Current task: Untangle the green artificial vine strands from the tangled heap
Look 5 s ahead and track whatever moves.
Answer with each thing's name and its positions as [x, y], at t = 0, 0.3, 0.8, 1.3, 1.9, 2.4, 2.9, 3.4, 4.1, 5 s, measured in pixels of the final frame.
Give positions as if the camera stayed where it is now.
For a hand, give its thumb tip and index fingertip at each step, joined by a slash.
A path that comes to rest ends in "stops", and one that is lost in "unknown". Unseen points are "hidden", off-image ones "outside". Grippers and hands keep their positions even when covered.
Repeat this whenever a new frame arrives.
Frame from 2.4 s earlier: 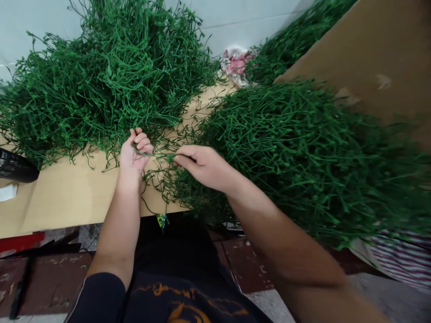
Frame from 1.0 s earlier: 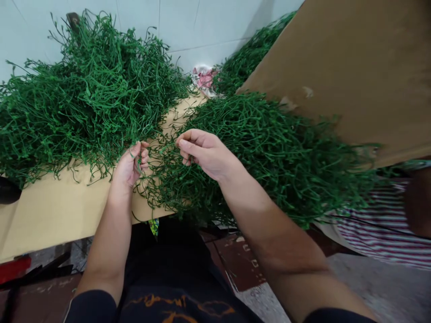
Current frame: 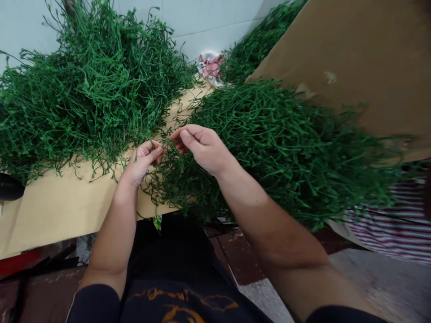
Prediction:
small bunch of green vine strands: [159, 145] [164, 145] [163, 147] [155, 133] [156, 140] [160, 142] [157, 144] [153, 144] [161, 142] [150, 149]
left hand: [165, 148]/[161, 150] [165, 146]/[160, 151] [169, 150]/[162, 156] [159, 137]/[154, 147] [163, 142]/[160, 148] [164, 140]/[162, 154] [157, 141]/[156, 155] [159, 139]/[157, 154] [161, 143]/[162, 153] [149, 139]/[150, 149]
right hand: [171, 135]/[172, 144] [169, 146]/[171, 149] [169, 136]/[182, 148] [162, 119]/[169, 129] [159, 133]/[166, 143] [160, 127]/[169, 142] [158, 130]/[166, 147] [160, 150]/[169, 139] [167, 123]/[170, 137] [154, 144]/[167, 157]

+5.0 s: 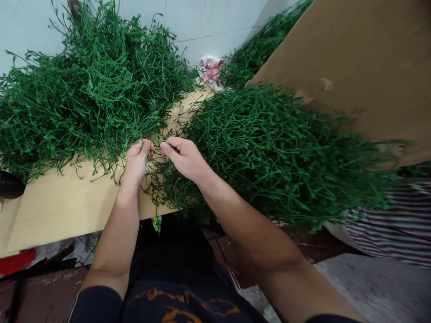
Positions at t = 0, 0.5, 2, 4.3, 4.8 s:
left hand: [151, 139]/[152, 150] [148, 140]/[148, 149] [166, 144]/[158, 156] unknown
right hand: [157, 145]/[169, 157] [161, 155]/[167, 165] [161, 147]/[167, 154] [152, 147]/[162, 150] [161, 150]/[166, 146]

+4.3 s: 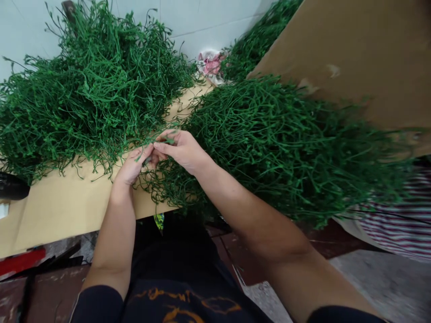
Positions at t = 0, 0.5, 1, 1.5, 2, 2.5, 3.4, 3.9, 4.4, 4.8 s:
small bunch of green vine strands: [152, 149] [154, 149] [145, 154] [151, 150] [151, 148] [147, 156] [142, 156] [143, 157] [136, 158] [139, 154]
right hand: [147, 146]/[158, 148] [158, 148]/[163, 145] [184, 137]/[176, 135] [156, 149]/[159, 151] [161, 145]/[162, 152] [155, 159]/[153, 165] [145, 156]/[148, 147] [150, 167]/[148, 174] [200, 107]/[216, 92] [146, 154]/[147, 160]

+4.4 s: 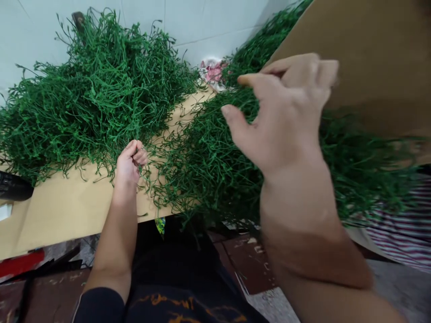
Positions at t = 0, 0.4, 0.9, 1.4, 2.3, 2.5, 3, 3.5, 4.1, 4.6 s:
small bunch of green vine strands: [139, 161] [142, 157] [144, 158] [132, 150] [157, 150] [152, 154] [160, 153] [156, 154] [152, 153] [143, 161]
green artificial vine sprig: hidden hidden hidden hidden [175, 134] [175, 134] [181, 127] [284, 57] hidden hidden
left hand: [138, 139]/[139, 150] [140, 139]/[141, 149] [143, 140]/[144, 149] [137, 142]/[139, 147] [162, 149]/[165, 148] [157, 144]/[156, 149] [164, 142]/[160, 151] [155, 143]/[156, 152] [153, 143]/[151, 153] [142, 137]/[143, 150]
right hand: [203, 114]/[219, 99] [149, 157]/[150, 164] [146, 159]/[147, 168] [144, 218]/[145, 224] [166, 138]/[159, 142] [164, 137]/[160, 142] [167, 123]/[173, 141] [235, 82]/[224, 78] [160, 149]/[158, 155] [163, 151]/[161, 162]

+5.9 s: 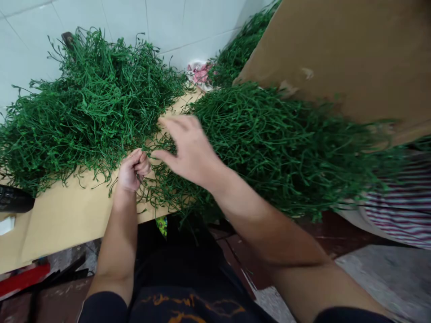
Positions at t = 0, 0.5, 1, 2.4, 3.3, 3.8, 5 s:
small bunch of green vine strands: [137, 169] [128, 161] [98, 161] hidden hidden hidden hidden
left hand: [141, 147]/[138, 163] [128, 147]/[130, 156] [77, 128]/[91, 137] [59, 277]/[65, 278] [131, 179]/[132, 176] [148, 148]/[144, 147] [154, 175]/[158, 171]
right hand: [156, 149]/[160, 124] [159, 157]/[170, 171] [159, 172]/[161, 137] [127, 215]/[122, 198] [163, 206]/[157, 199] [181, 211]/[177, 201] [148, 148]/[152, 155]

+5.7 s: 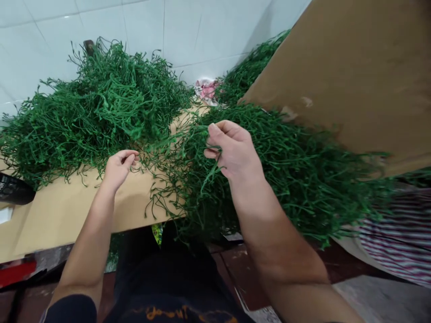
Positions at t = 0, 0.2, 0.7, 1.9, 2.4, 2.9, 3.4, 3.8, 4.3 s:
green artificial vine strand: [185, 136] [163, 167] [151, 180] hidden hidden hidden hidden hidden hidden
green artificial vine strand: hidden hidden hidden [152, 168] [167, 160] [143, 156] [168, 157] [169, 155] [174, 152]
left hand: [138, 153]/[139, 154] [159, 157]/[159, 159] [156, 170]/[155, 170] [142, 153]/[144, 156] [151, 147]/[153, 150] [140, 149]/[143, 147] [153, 134]/[151, 146] [161, 147]/[164, 152] [169, 156]/[165, 157]
right hand: [205, 124]/[215, 138] [169, 167]/[177, 170] [157, 169]/[165, 141] [156, 175]/[167, 182] [174, 169]/[182, 182] [162, 202]/[171, 214] [192, 161]/[196, 170] [185, 163]/[183, 165] [190, 158]/[187, 160]

